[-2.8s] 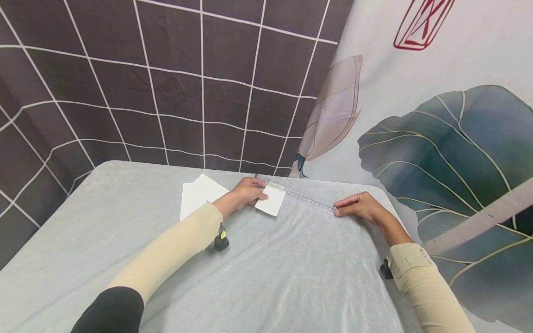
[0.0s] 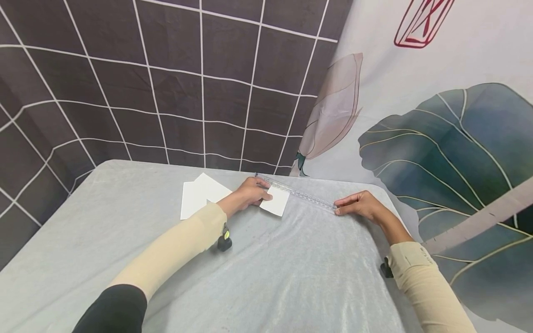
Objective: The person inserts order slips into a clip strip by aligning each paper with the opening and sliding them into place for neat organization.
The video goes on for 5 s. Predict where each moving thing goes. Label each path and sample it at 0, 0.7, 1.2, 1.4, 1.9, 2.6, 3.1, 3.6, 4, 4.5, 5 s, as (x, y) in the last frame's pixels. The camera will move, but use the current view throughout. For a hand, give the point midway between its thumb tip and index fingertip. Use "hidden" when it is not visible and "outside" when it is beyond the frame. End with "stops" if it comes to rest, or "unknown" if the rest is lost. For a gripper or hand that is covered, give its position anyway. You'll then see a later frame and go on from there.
white paper order slip: (275, 201) (277, 201) (279, 202) (280, 201) (281, 201) (281, 202) (282, 202) (283, 203) stops
left hand: (274, 194) (276, 195) (278, 196) (278, 196) (280, 196) (280, 197) (281, 197) stops

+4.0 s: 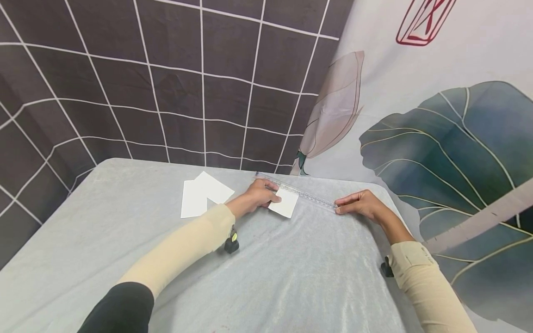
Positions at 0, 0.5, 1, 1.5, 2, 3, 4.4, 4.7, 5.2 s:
white paper order slip: (284, 203) (285, 203) (286, 204) (287, 204) (289, 204) (291, 205) (295, 207) stops
left hand: (283, 197) (284, 197) (285, 198) (287, 199) (288, 199) (290, 200) (294, 202) stops

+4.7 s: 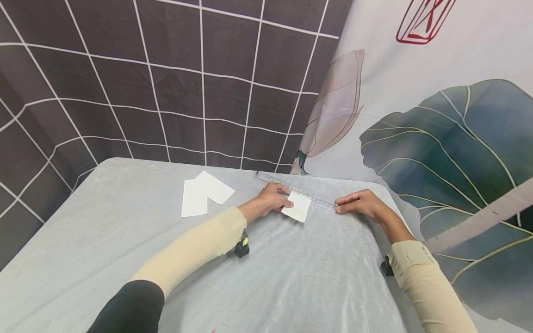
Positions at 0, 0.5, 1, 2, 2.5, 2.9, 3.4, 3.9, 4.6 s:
white paper order slip: (297, 206) (298, 206) (298, 206) (300, 208) (302, 208) (304, 210) (305, 210) (311, 213) (313, 213)
left hand: (295, 202) (296, 202) (297, 202) (299, 202) (301, 203) (303, 205) (304, 205) (309, 208) (311, 208)

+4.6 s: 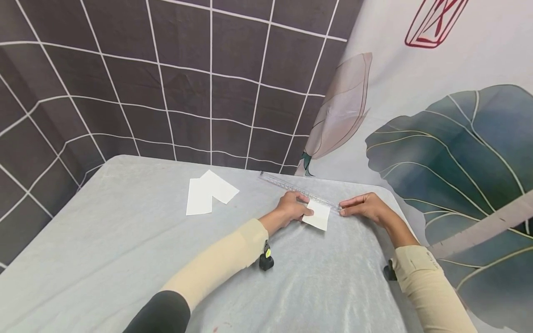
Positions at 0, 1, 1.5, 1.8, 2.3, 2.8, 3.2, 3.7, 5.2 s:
left hand: (315, 210) (318, 211) (320, 212) (321, 213) (322, 213) (322, 213) (319, 216) (315, 217) (301, 219)

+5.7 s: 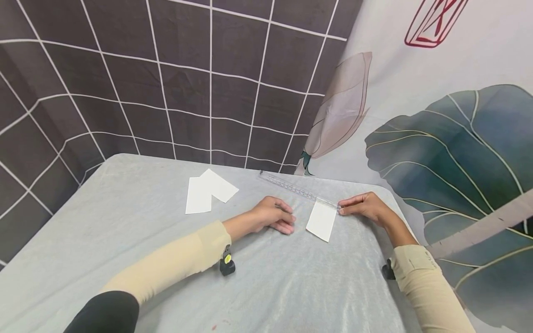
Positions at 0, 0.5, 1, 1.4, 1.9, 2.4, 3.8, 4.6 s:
left hand: (297, 218) (295, 217) (288, 217) (280, 215) (270, 210) (260, 206) (251, 204) (243, 203)

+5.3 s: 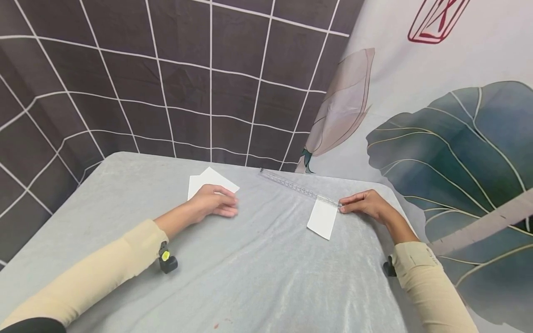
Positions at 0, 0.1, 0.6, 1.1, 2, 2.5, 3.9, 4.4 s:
left hand: (238, 201) (236, 200) (231, 199) (227, 198) (219, 197) (216, 196) (214, 190) (214, 191)

